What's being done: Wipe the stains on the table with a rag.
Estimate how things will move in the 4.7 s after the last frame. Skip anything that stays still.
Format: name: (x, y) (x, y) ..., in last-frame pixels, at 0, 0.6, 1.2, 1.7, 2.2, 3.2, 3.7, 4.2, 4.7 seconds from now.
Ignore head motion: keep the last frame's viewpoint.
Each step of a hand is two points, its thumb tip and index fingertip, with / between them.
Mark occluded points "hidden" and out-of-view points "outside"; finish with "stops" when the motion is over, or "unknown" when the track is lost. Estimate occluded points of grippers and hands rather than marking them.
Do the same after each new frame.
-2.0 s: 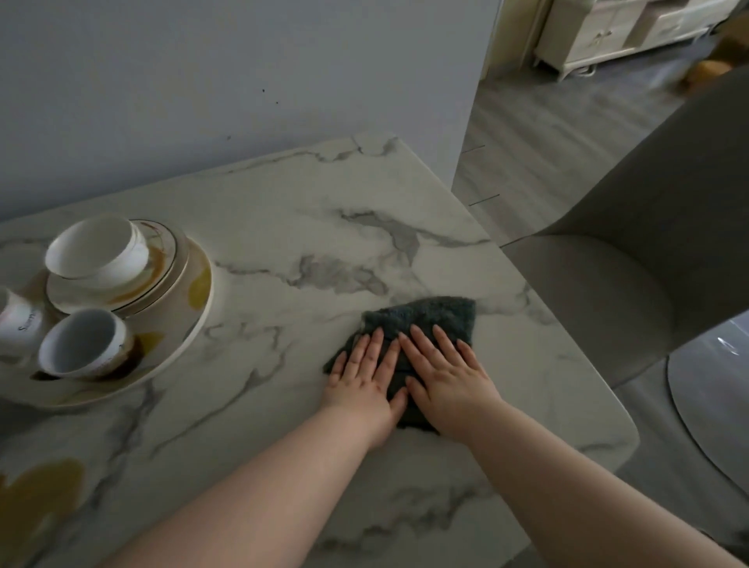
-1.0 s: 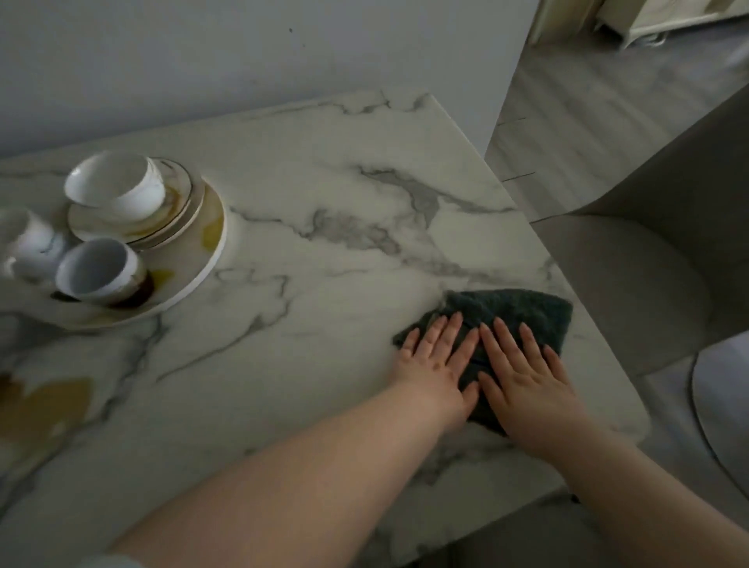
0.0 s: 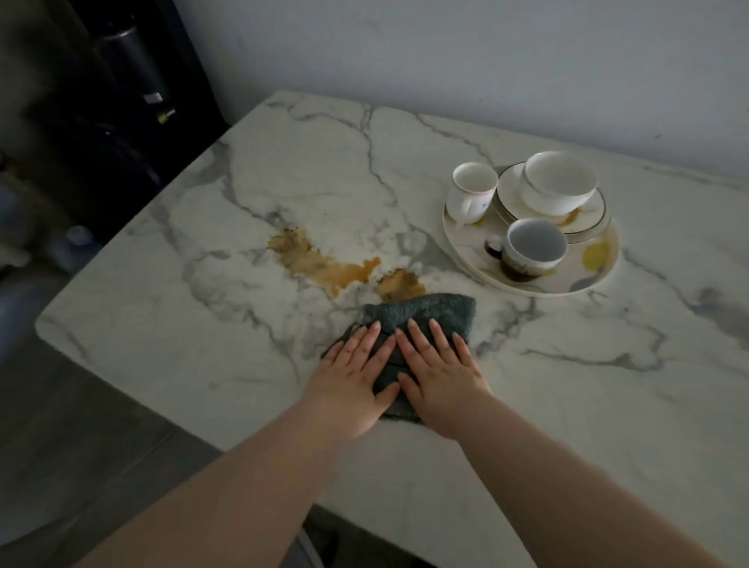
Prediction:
dark green rag: (406, 349) (386, 271) (410, 425) (326, 409) (270, 286) (329, 338) (237, 362) (242, 232) (346, 224)
left hand: (401, 378)/(393, 329) (388, 296)/(372, 262) (409, 465)/(397, 402) (325, 444)/(314, 384) (277, 310)/(255, 278) (327, 366)/(314, 321) (238, 394)/(226, 345) (252, 250)/(229, 224) (343, 238)/(335, 209)
right hand: (398, 368)/(400, 325) (385, 287)/(378, 256) (406, 458)/(405, 396) (319, 440)/(318, 380) (268, 298)/(259, 273) (324, 356)/(322, 316) (234, 384)/(230, 342) (247, 242)/(235, 219) (344, 234)/(342, 208)

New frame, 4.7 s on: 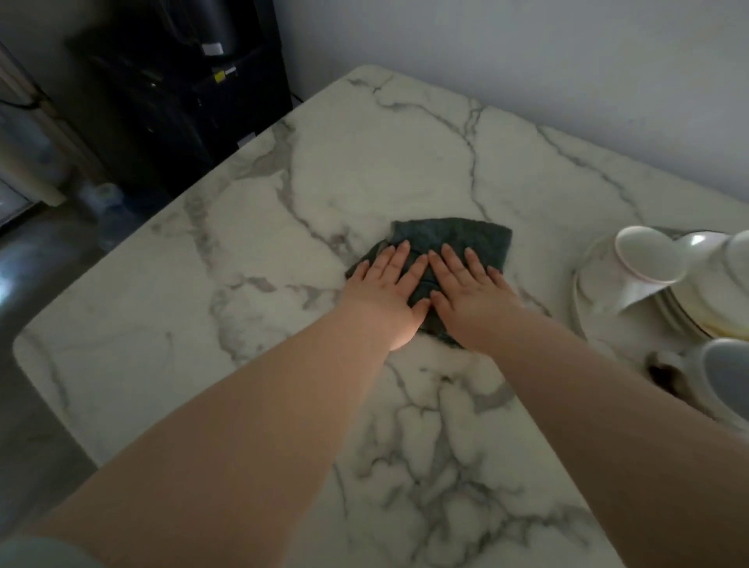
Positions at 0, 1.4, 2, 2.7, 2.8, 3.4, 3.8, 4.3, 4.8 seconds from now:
dark green rag: (435, 273) (506, 341) outside (335, 247) (333, 236) (372, 460) (242, 522) (131, 324) (148, 329)
left hand: (429, 293)/(423, 248) (507, 365)/(509, 311) outside/(375, 521) (328, 273)/(316, 233) (327, 261)/(314, 224) (368, 518)/(358, 432) outside/(229, 483) (125, 364)/(106, 313) (149, 368)/(127, 316)
right hand: (431, 288)/(432, 248) (512, 363)/(521, 314) outside/(379, 516) (330, 262)/(325, 225) (329, 251)/(324, 217) (371, 498)/(384, 441) outside/(241, 474) (124, 349)/(119, 303) (146, 354)/(139, 309)

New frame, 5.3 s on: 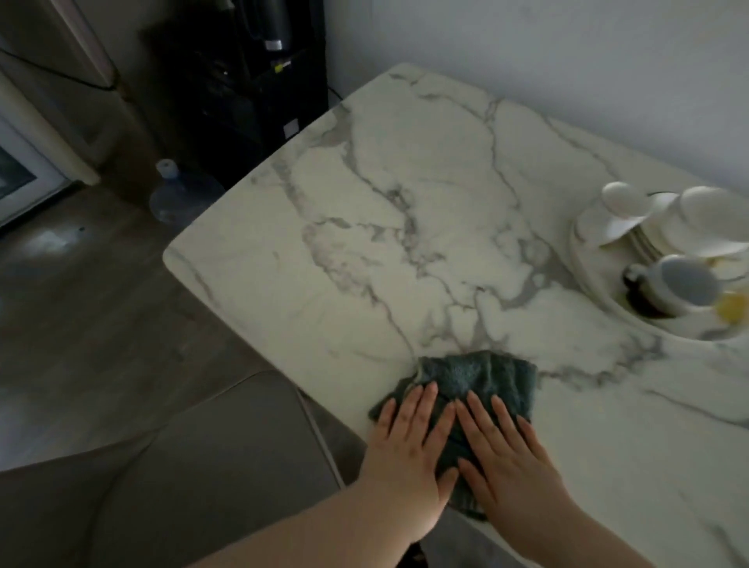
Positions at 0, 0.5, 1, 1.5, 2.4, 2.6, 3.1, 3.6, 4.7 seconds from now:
dark green rag: (462, 422) (479, 270) (474, 210) (564, 366) (467, 332) (436, 351) (584, 509) (737, 502) outside
left hand: (457, 464)/(445, 405) (475, 291)/(466, 250) (470, 227)/(461, 196) (552, 389)/(559, 338) (449, 360)/(452, 312) (427, 392)/(419, 334) outside/(564, 493) (705, 526)/(720, 465) (737, 439)/(739, 388)
right hand: (457, 454)/(459, 405) (474, 283)/(472, 249) (473, 222)/(471, 195) (557, 383)/(569, 344) (454, 353)/(461, 312) (426, 375)/(431, 330) (580, 551)/(578, 509) outside/(741, 470) outside

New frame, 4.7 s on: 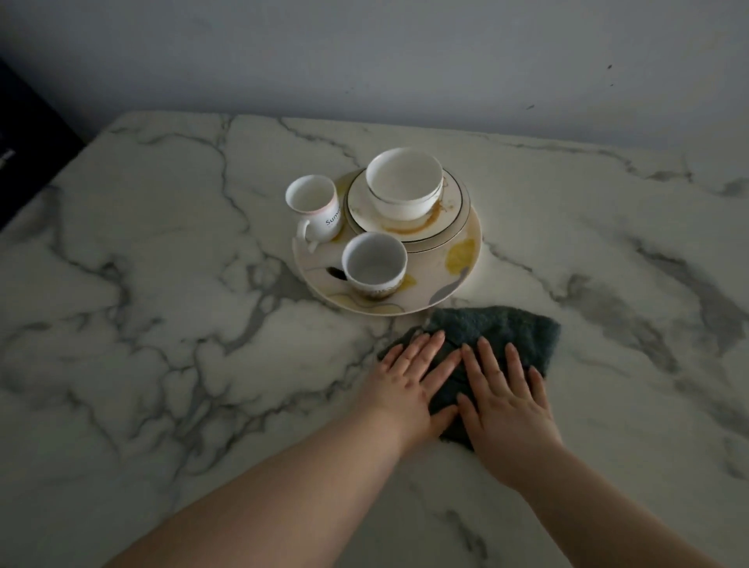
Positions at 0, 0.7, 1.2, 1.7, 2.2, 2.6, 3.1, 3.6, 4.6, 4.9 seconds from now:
dark green rag: (477, 368) (151, 502) (40, 385) (74, 270) (156, 366) (206, 456) (232, 292) (241, 252) outside outside
left hand: (461, 402)/(461, 344) outside/(121, 495) (16, 427)/(23, 371) (67, 297)/(49, 267) (157, 395)/(148, 345) (207, 494)/(205, 425) (227, 317)/(216, 278) (235, 277)/(226, 243) outside outside
right hand: (465, 391)/(467, 339) outside/(165, 511) (35, 409)/(34, 366) (64, 285)/(58, 259) (126, 395)/(154, 343) (164, 505)/(206, 424) (224, 307)/(222, 272) (235, 268)/(235, 238) outside outside

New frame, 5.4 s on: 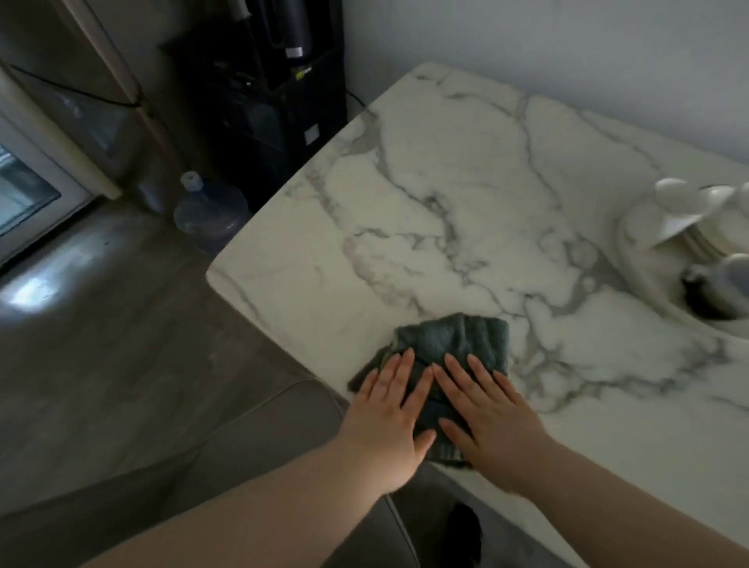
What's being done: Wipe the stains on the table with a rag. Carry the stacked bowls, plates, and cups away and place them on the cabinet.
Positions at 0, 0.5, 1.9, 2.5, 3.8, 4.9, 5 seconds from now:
dark green rag: (440, 381) (481, 260) (587, 417) (567, 415) stops
large plate stacked with plates, bowls and cups: (696, 255) (696, 255) (696, 255) (696, 255) (725, 263) (87, 489) outside
left hand: (437, 423)/(431, 359) (484, 276)/(478, 235) (586, 456)/(598, 394) (645, 312)/(645, 323) (631, 252)/(628, 260) unknown
right hand: (437, 415)/(436, 373) (487, 266)/(486, 232) (595, 449)/(614, 400) outside outside (489, 393)/(483, 429) (320, 463)/(334, 502)

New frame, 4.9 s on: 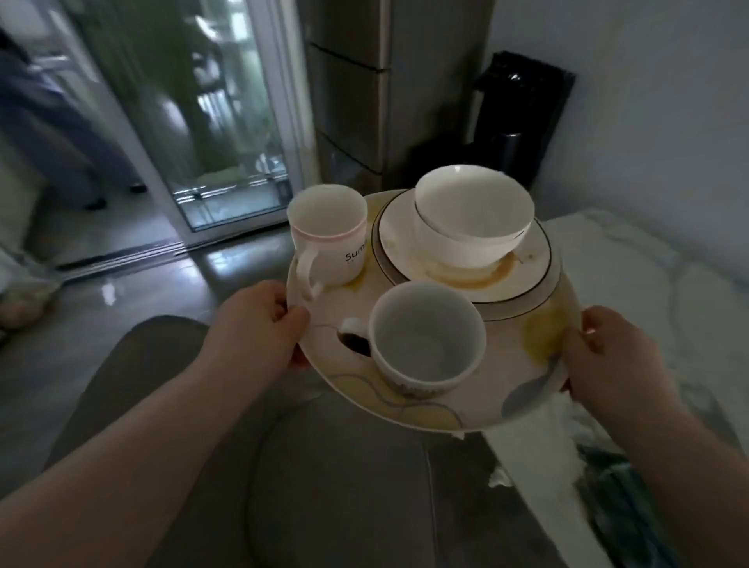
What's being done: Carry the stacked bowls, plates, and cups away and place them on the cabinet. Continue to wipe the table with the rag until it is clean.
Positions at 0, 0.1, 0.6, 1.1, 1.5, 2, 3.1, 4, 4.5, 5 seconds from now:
large plate stacked with plates, bowls and cups: (433, 302) (372, 306) outside hidden hidden hidden hidden hidden hidden hidden
left hand: (301, 305)/(313, 310) (231, 325)/(239, 331) outside unknown
right hand: (573, 337)/(565, 350) (510, 321)/(507, 338) outside outside outside unknown

